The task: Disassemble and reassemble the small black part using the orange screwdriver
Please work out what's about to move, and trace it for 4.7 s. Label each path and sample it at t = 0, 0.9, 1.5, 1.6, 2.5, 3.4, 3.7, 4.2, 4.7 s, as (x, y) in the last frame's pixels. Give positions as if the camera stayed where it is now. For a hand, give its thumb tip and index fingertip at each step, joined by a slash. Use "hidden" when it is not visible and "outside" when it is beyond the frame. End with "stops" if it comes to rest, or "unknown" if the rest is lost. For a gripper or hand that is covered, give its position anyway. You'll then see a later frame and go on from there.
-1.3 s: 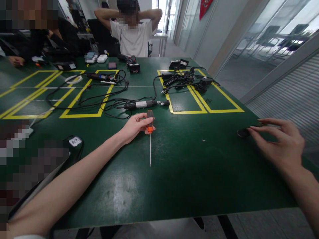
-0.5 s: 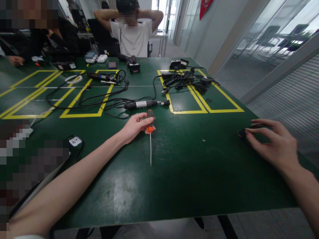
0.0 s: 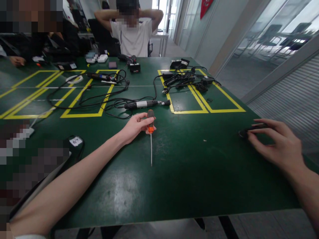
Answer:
orange and grey screwdriver: (151, 126) (151, 126) (151, 126) (152, 126) (156, 118) (191, 111) (176, 121) (177, 121) (179, 120)
small black part: (243, 134) (243, 134) (243, 134) (244, 134) (157, 142) (158, 142) (156, 142) (155, 144) (157, 145)
left hand: (157, 119)/(153, 119) (157, 119)/(154, 119) (157, 119)/(154, 120) (157, 119)/(154, 120) (164, 114)/(160, 105) (158, 142)/(165, 126) (157, 151)/(161, 147) (160, 157)/(157, 147) (156, 155)/(156, 149)

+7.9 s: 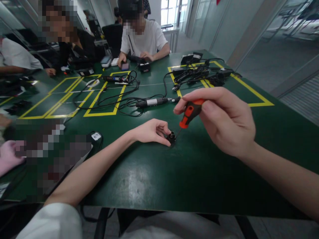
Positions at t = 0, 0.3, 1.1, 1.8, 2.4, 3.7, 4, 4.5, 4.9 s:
orange and grey screwdriver: (188, 116) (206, 110) (203, 103) (197, 106) (196, 105) (203, 102) (201, 105) (202, 105) (199, 108)
left hand: (172, 148)/(167, 138) (176, 144)/(168, 136) (173, 144)/(172, 133) (173, 144)/(167, 137) (172, 143)/(172, 133) (172, 144)/(172, 134) (172, 144)/(170, 136) stops
right hand: (204, 103)/(187, 103) (215, 94)/(208, 104) (207, 77)/(204, 101) (201, 86)/(195, 102) (198, 83)/(193, 106) (209, 79)/(195, 105) (207, 73)/(190, 114) (207, 71)/(191, 112) (201, 81)/(188, 111)

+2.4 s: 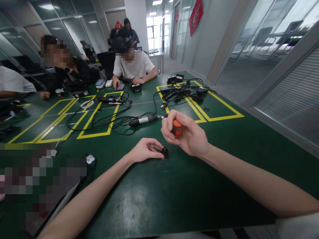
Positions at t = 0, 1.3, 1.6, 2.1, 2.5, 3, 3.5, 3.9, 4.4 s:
left hand: (166, 160)/(165, 149) (165, 161)/(166, 150) (166, 161)/(163, 152) (163, 161)/(163, 153) (165, 162)/(162, 152) (165, 162)/(157, 153) (165, 159)/(158, 153) (163, 158)/(163, 151) (167, 162)/(164, 151)
right hand: (174, 114)/(174, 130) (181, 112)/(176, 129) (178, 108)/(172, 136) (178, 107)/(174, 135) (175, 114)/(171, 134) (176, 109)/(173, 129) (174, 112)/(168, 131) (176, 114)/(172, 125) (178, 116)/(171, 128)

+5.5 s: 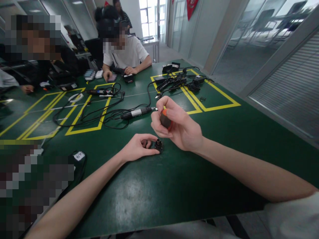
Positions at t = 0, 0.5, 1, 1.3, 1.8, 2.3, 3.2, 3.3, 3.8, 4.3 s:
orange and grey screwdriver: (165, 119) (167, 120) (166, 122) (169, 121) (168, 122) (166, 121) (168, 124) (164, 123) (165, 126) (167, 122)
left hand: (160, 153)/(159, 143) (160, 152)/(161, 143) (158, 154)/(159, 140) (156, 154)/(160, 138) (156, 153)/(160, 139) (158, 155)/(158, 143) (156, 153)/(154, 148) stops
right hand: (164, 107)/(164, 114) (165, 106)/(164, 118) (164, 103)/(164, 122) (168, 100)/(164, 119) (168, 102)/(163, 120) (166, 104)/(162, 119) (166, 108)/(161, 124) (164, 109)/(160, 123) (162, 110)/(162, 127) (162, 110)/(164, 128)

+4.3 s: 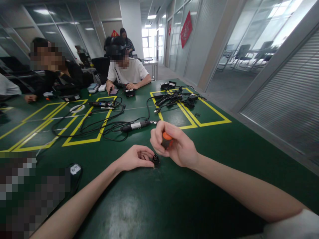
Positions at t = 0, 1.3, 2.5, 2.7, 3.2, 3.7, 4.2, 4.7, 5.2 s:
orange and grey screwdriver: (166, 137) (168, 140) (174, 140) (171, 143) (170, 139) (170, 135) (173, 136) stops
right hand: (162, 126)/(163, 143) (167, 126)/(166, 135) (166, 123)/(171, 148) (172, 131)/(169, 141) (170, 126)/(167, 138) (168, 123)/(169, 137) (167, 124)/(170, 141) (170, 124)/(174, 146) (171, 122)/(172, 141)

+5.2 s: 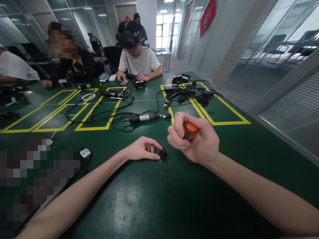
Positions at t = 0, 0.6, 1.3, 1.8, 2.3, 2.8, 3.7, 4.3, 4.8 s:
orange and grey screwdriver: (190, 131) (183, 131) (184, 132) (186, 129) (187, 128) (189, 132) (185, 127) (185, 136) (186, 132)
right hand: (187, 114)/(186, 135) (183, 115)/(180, 129) (179, 116)/(181, 139) (178, 116)/(183, 138) (179, 114)/(185, 138) (180, 116)/(187, 145) (182, 111)/(182, 137) (188, 115)/(180, 138) (188, 115)/(181, 133)

